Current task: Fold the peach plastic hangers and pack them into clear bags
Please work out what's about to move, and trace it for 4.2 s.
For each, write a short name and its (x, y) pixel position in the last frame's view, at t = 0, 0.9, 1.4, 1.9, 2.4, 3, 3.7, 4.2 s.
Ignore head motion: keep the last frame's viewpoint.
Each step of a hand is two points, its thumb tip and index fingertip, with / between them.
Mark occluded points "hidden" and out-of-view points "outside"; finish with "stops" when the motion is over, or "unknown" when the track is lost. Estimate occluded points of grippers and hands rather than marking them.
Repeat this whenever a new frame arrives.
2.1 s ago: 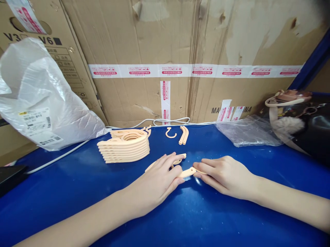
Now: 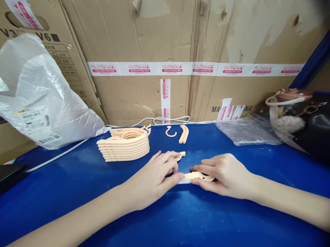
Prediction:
peach folding hanger: (184, 172) (175, 187) (178, 182) (185, 183) (190, 185) (184, 164) (183, 164) (183, 173)
left hand: (180, 172)/(178, 181) (164, 160)/(171, 158) (160, 162)/(163, 165) (165, 176)/(183, 168) (184, 202)/(185, 164) (181, 182)/(178, 152) (182, 183)/(186, 152) (189, 203)/(188, 155)
right hand: (195, 181)/(193, 175) (203, 209)/(202, 198) (219, 191)/(199, 194) (198, 171)/(195, 171) (199, 171)/(191, 167) (198, 159)/(205, 167) (198, 161)/(206, 169) (198, 170)/(202, 176)

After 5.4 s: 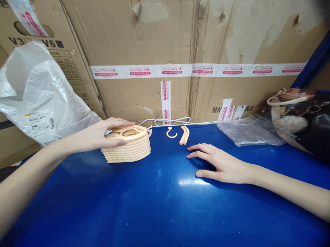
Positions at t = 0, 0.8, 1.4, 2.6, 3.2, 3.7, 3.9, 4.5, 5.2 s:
long peach hanger arm: (184, 134) (184, 134) (184, 134) (184, 134) (182, 136) (196, 153) (186, 187) (185, 188) (183, 182)
long peach hanger arm: (187, 134) (187, 134) (187, 134) (187, 134) (185, 136) (197, 150) (186, 181) (182, 181) (180, 176)
peach hanger hook: (171, 134) (171, 134) (171, 134) (171, 134) (171, 134) (171, 134) (171, 134) (170, 133) (188, 152)
left hand: (131, 137)/(136, 125) (126, 144)/(128, 120) (115, 142)/(119, 125) (167, 180)/(174, 181) (168, 182)/(181, 172) (170, 183)/(180, 160) (176, 193)/(177, 170) (173, 192)/(164, 182) (174, 185)/(163, 181)
right hand: (197, 176)/(187, 160) (197, 176)/(187, 160) (197, 176)/(187, 160) (196, 176)/(187, 160) (180, 133)/(185, 130) (196, 156)/(199, 152) (189, 186)/(191, 176) (171, 131)/(169, 131) (183, 150)/(194, 160)

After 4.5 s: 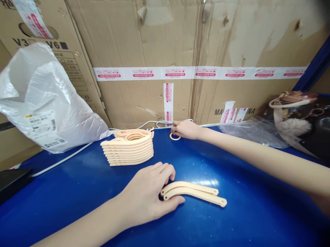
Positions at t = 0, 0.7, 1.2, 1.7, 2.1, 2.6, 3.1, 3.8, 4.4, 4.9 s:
long peach hanger arm: (193, 193) (190, 186) (191, 185) stops
peach hanger hook: (174, 135) (195, 156) stops
small peach hanger clip: hidden hidden hidden (171, 143) (177, 152) (176, 147) (170, 161) (174, 157) (174, 157) (174, 161)
small peach hanger clip: hidden hidden hidden (167, 141) (172, 146) (171, 146) (171, 154) (184, 155) stops
left hand: (180, 196)/(171, 187) (181, 190)/(170, 186) (180, 189)/(170, 185) (179, 190)/(169, 185) (180, 193)/(170, 186) (179, 189)/(173, 180) (172, 174)/(174, 167) (174, 177)/(176, 161) (177, 182)/(176, 161) (178, 185)/(175, 164)
right hand: (174, 133)/(172, 133) (189, 153)/(199, 163) (155, 131)/(143, 132) (170, 136)/(168, 139) (177, 142)/(174, 144) (179, 141)/(175, 139) (173, 157)/(172, 154) (197, 161)/(191, 157) (199, 159)/(198, 156) (197, 167)/(187, 157)

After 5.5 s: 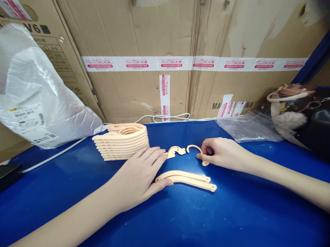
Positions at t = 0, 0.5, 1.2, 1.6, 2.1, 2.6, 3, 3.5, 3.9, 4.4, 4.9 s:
long peach hanger arm: (187, 180) (187, 183) (181, 179) (159, 163) (157, 166) (158, 164) stops
peach hanger hook: (199, 150) (202, 137) (186, 139) (186, 139) (187, 141) (187, 140) (188, 141) (187, 143) stops
left hand: (173, 180)/(170, 159) (170, 184)/(165, 189) (178, 151)/(178, 158) (177, 160)/(169, 166) (171, 165)/(171, 169) (172, 163)/(168, 173) (173, 166)/(181, 163) (173, 168)/(184, 161) (173, 169)/(183, 160) (174, 168)/(184, 159) (175, 166)/(182, 157)
right hand: (199, 155)/(207, 159) (199, 142)/(211, 149) (184, 142)/(187, 145) (183, 143)/(185, 148) (185, 150)/(180, 128) (185, 147)/(176, 135) (183, 151)/(182, 156) (184, 154)/(182, 157) (183, 154)/(183, 158) (182, 153)/(182, 157) (185, 151)/(183, 153)

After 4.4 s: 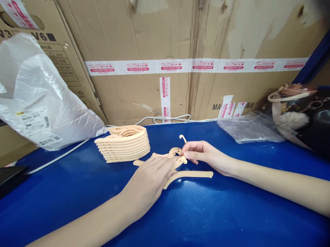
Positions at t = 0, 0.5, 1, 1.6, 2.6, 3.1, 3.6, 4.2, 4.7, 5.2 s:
long peach hanger arm: (161, 164) (160, 164) (161, 165) (159, 167) (157, 168) (147, 177) (158, 182) (157, 186) (153, 192) (152, 192)
long peach hanger arm: (187, 174) (187, 174) (187, 174) (187, 174) (187, 174) (186, 174) (184, 176) (195, 170) (195, 163) (196, 166)
peach hanger hook: (185, 145) (185, 144) (185, 146) (188, 145) (189, 145) (184, 147) (173, 146) (170, 142) (174, 146) (173, 145)
left hand: (175, 169)/(184, 160) (175, 167)/(182, 158) (176, 170)/(183, 160) (172, 171)/(178, 160) (173, 170)/(177, 164) (174, 166)/(173, 173) (175, 164)/(173, 168) (177, 162)/(171, 165) (179, 162)/(175, 165) (177, 163)/(172, 168)
right hand: (183, 154)/(182, 158) (185, 152)/(183, 154) (183, 154)/(183, 158) (183, 153)/(185, 157) (183, 157)/(183, 160) (188, 168)/(184, 152) (183, 181)/(174, 181) (183, 176)/(177, 167) (181, 172)/(182, 171) (182, 176)/(177, 170)

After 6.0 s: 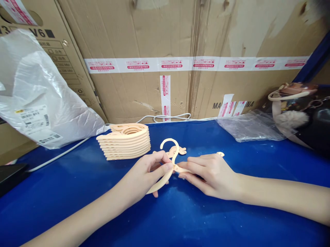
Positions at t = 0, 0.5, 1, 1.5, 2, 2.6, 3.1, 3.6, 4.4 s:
long peach hanger arm: (156, 187) (142, 185) (146, 179) (189, 170) (191, 165) (191, 171) (194, 174) (199, 172) (198, 174)
long peach hanger arm: (197, 166) (192, 160) (184, 148) (196, 138) (194, 144) (193, 145) (197, 145) (200, 145) (199, 147)
peach hanger hook: (175, 145) (178, 147) (177, 145) (193, 144) (192, 149) (189, 150) (192, 153) (196, 153) (195, 155)
small peach hanger clip: (164, 155) (164, 155) (164, 155) (171, 154) (173, 158) (172, 159) (169, 156) (171, 167) (172, 176)
small peach hanger clip: (178, 150) (178, 150) (178, 150) (178, 150) (176, 154) (172, 152) (169, 151) (170, 159) (170, 159)
left hand: (179, 165)/(171, 171) (172, 174)/(173, 176) (177, 174)/(178, 169) (179, 170)/(186, 165) (173, 167)/(178, 157) (158, 164)/(174, 160) (170, 161)/(167, 163) (172, 168)/(170, 179) (179, 177)/(171, 176)
right hand: (183, 174)/(178, 170) (180, 172)/(183, 168) (180, 167)/(179, 161) (203, 149)/(198, 151) (203, 147)/(200, 149) (193, 172)/(196, 175) (194, 176)/(199, 178) (196, 177)/(192, 171) (196, 178)/(186, 172)

